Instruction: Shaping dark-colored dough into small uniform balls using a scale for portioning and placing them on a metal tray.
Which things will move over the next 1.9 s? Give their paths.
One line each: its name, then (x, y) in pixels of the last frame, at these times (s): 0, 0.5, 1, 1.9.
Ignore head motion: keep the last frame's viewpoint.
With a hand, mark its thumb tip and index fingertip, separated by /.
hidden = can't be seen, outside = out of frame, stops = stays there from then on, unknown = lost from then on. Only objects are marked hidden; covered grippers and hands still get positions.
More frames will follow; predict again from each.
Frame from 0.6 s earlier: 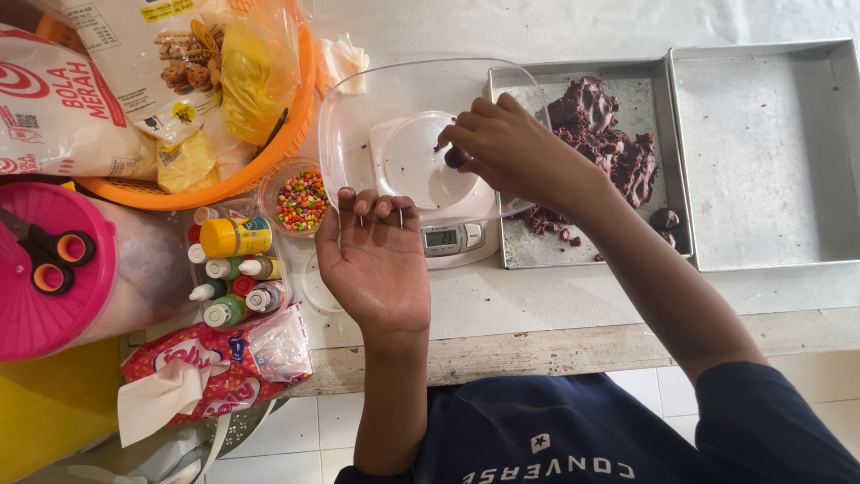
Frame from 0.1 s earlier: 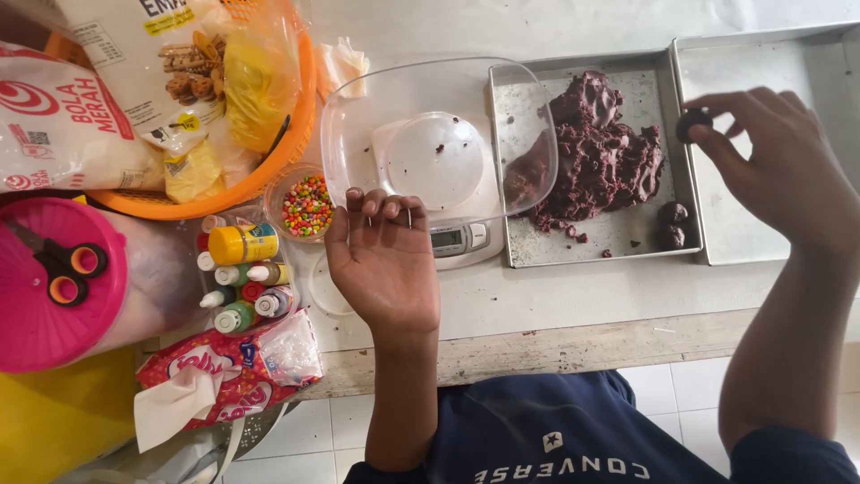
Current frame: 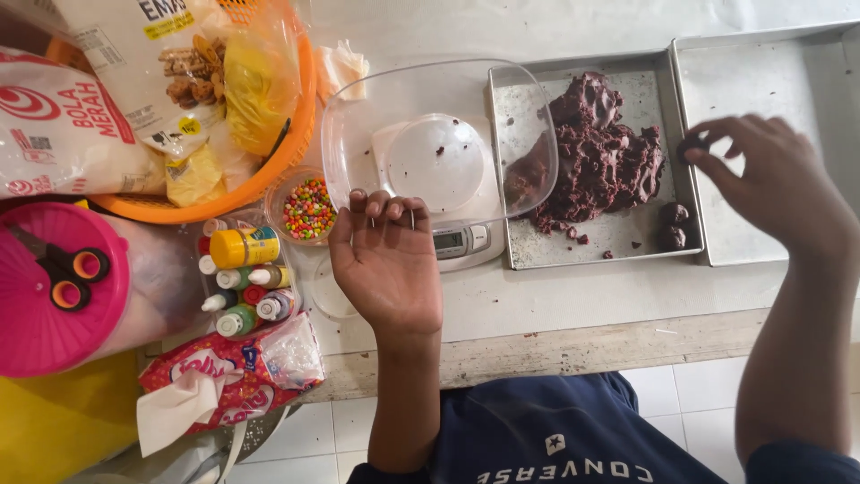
small dark dough ball: (691, 148) (665, 183) stops
right hand: (691, 156)/(691, 139) (668, 176)/(679, 173) (650, 156)/(644, 117) (651, 156)/(648, 143)

